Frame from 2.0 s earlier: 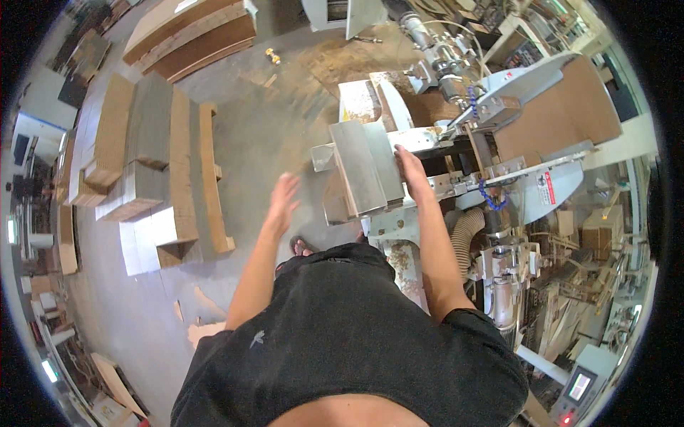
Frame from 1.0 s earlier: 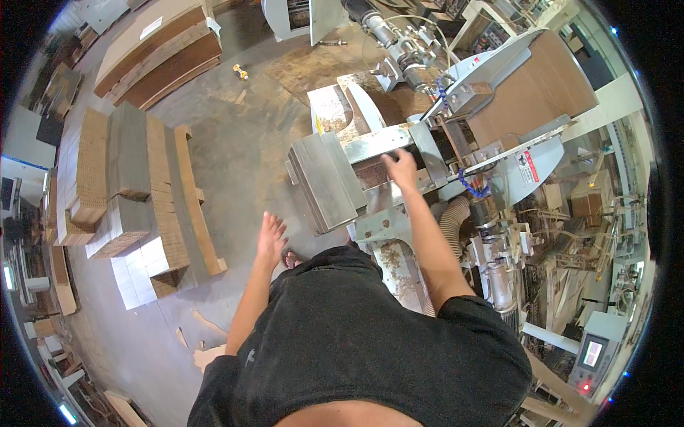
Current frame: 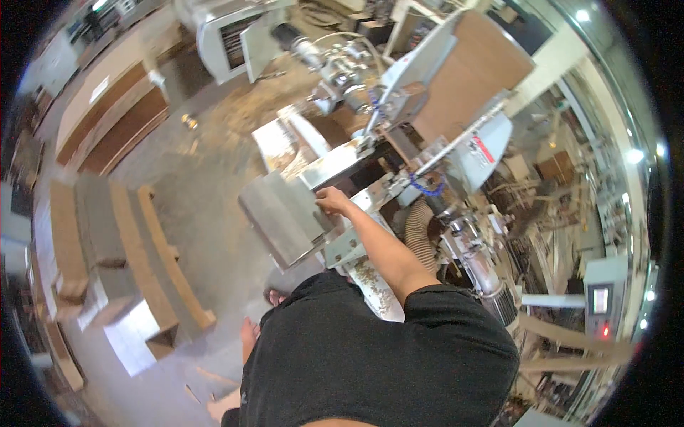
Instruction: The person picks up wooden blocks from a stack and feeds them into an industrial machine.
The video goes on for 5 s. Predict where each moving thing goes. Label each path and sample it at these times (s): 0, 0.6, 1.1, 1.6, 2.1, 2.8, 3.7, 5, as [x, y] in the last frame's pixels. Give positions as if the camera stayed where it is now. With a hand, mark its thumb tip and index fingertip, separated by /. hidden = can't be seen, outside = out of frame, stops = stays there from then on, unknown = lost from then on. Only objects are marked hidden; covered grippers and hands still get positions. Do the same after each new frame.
grey wooden board: hidden hidden hidden [397, 150] [397, 150] [349, 179] hidden hidden
left hand: [248, 318]/[250, 318] [260, 304]/[254, 303] [259, 305]/[257, 308] [260, 303]/[258, 303] [256, 311]/[259, 313] [274, 319]/[269, 320] [259, 313]/[256, 313] [270, 306]/[262, 298]
right hand: [319, 201]/[319, 199] [538, 67]/[545, 80] [528, 48]/[532, 56] [497, 53]/[493, 58] [376, 150]/[379, 146] [360, 174]/[361, 172] [332, 205]/[335, 204] [327, 213]/[331, 204]

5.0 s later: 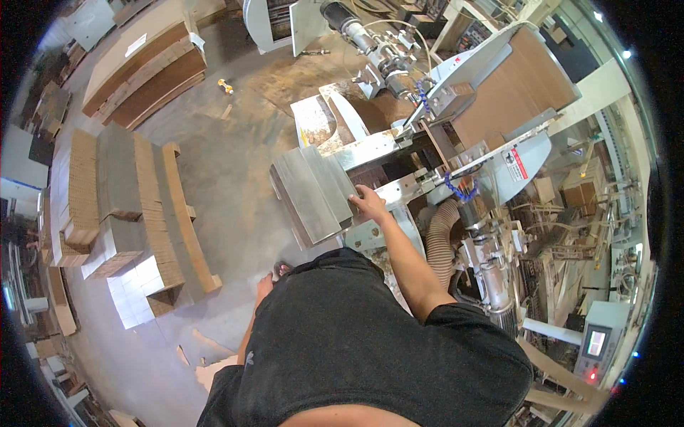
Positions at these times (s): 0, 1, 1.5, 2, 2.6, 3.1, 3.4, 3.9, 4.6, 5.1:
grey wooden board: [441, 142] [391, 161] hidden hidden hidden [345, 190] [343, 191] [343, 191] [343, 191] hidden
grey wooden board: hidden hidden hidden hidden hidden hidden hidden [428, 148] [371, 174] hidden
left hand: [277, 283]/[271, 274] [287, 288]/[284, 286] [270, 273]/[273, 278] [255, 289]/[254, 286] [270, 294]/[267, 290] [275, 292]/[271, 290] [281, 290]/[275, 284] [293, 280]/[290, 280] [284, 287]/[277, 281] [273, 188]/[284, 186]
right hand: [348, 196]/[354, 188] [399, 158]/[401, 157] [356, 180]/[360, 183] [355, 180]/[354, 182] [359, 190]/[358, 189] [348, 196]/[346, 194] [359, 191]/[360, 186] [391, 165]/[398, 155] [379, 170]/[377, 168] [314, 191]/[317, 185]

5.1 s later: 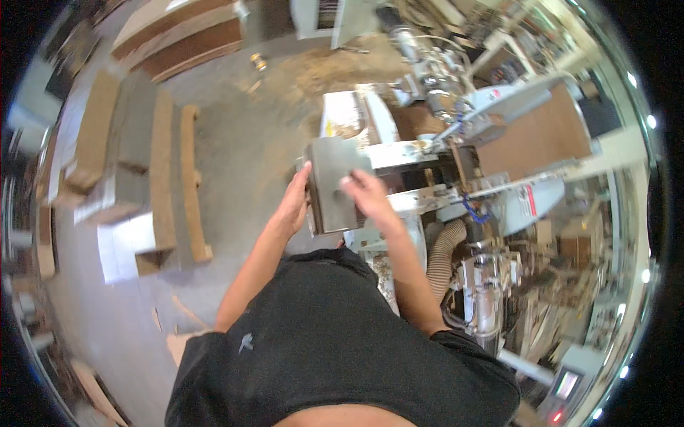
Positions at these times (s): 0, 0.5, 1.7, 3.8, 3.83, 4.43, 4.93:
stack of grey-faced wooden boards: [331, 185] [322, 182] [584, 131] [578, 121] stops
left hand: [309, 167]/[316, 169] [313, 166]/[314, 165] [573, 86]/[569, 94] [241, 255]/[245, 258] [238, 250]/[242, 253] [274, 269]/[270, 271] [268, 258]/[270, 263]
right hand: [349, 181]/[350, 176] [327, 187]/[337, 168] [385, 227]/[379, 220] [435, 164]/[435, 159] [460, 151]/[461, 148] [583, 125]/[594, 121] [589, 130]/[593, 126]

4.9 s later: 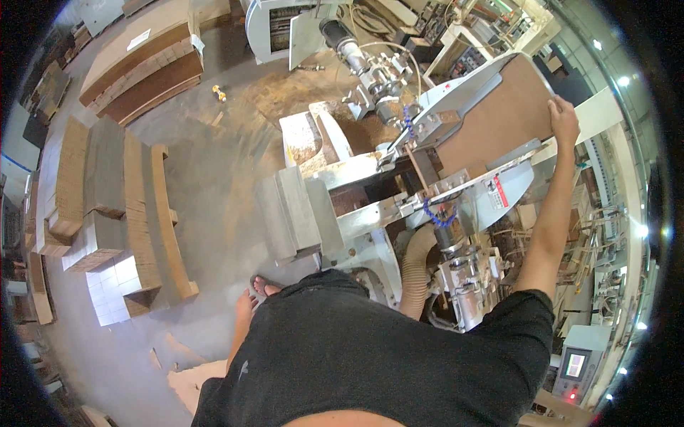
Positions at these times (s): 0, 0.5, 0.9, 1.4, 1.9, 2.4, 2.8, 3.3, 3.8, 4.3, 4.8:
grey wooden board: hidden [366, 188] [366, 188] [366, 188] [370, 188] [269, 221] [276, 233] [281, 227] hidden hidden hidden
left hand: [245, 289]/[248, 293] [251, 305]/[244, 302] [253, 306]/[245, 300] [240, 282]/[241, 285] [258, 312]/[251, 309] [252, 309]/[255, 314] [241, 292]/[247, 294] [117, 282]/[113, 270] unknown
right hand: [552, 102]/[556, 97] [488, 103]/[499, 95] [365, 232]/[353, 247] [361, 220]/[337, 223] [396, 183]/[407, 178] [347, 179]/[347, 179] [341, 198]/[343, 193] [352, 202]/[353, 198] [337, 206]/[340, 200] [304, 199]/[307, 192] [332, 207]/[332, 208]

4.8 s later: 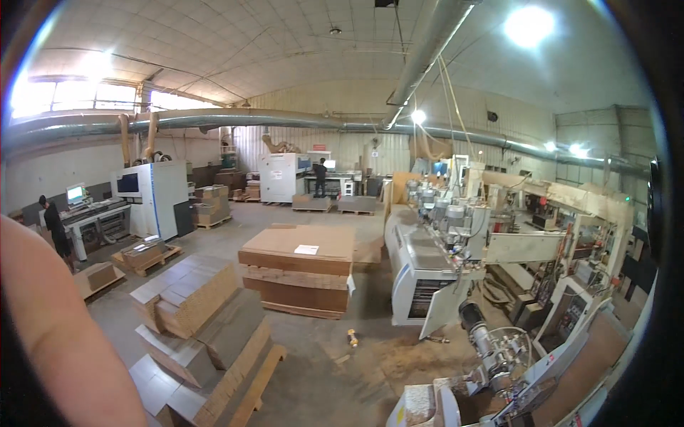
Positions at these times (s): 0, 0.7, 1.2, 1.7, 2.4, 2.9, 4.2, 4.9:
grey wooden board: hidden hidden hidden hidden [494, 416] [494, 416] outside outside

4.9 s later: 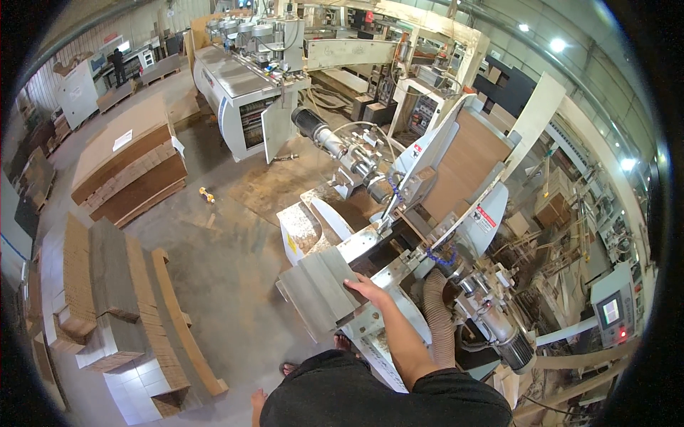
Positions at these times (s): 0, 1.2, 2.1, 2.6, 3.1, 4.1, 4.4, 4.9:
second stack of grey-faced wooden boards: [315, 294] [319, 294] [319, 295] [319, 295] [317, 294] [344, 251] [462, 168] [479, 125]
grey wooden board: hidden [408, 235] [381, 255] [348, 275] [349, 275] hidden hidden hidden
left hand: [266, 392]/[262, 391] [298, 304]/[310, 304] [272, 341]/[289, 337] [295, 307]/[306, 309] [313, 299]/[309, 300] [346, 247]/[349, 248] [473, 157]/[463, 170] [489, 110]/[479, 128]
right hand: [346, 282]/[346, 276] [342, 285]/[338, 280] [386, 251]/[387, 247] [356, 280]/[356, 269] [339, 326]/[336, 326] [371, 329]/[365, 329] [390, 322]/[382, 320] [396, 319]/[389, 319]

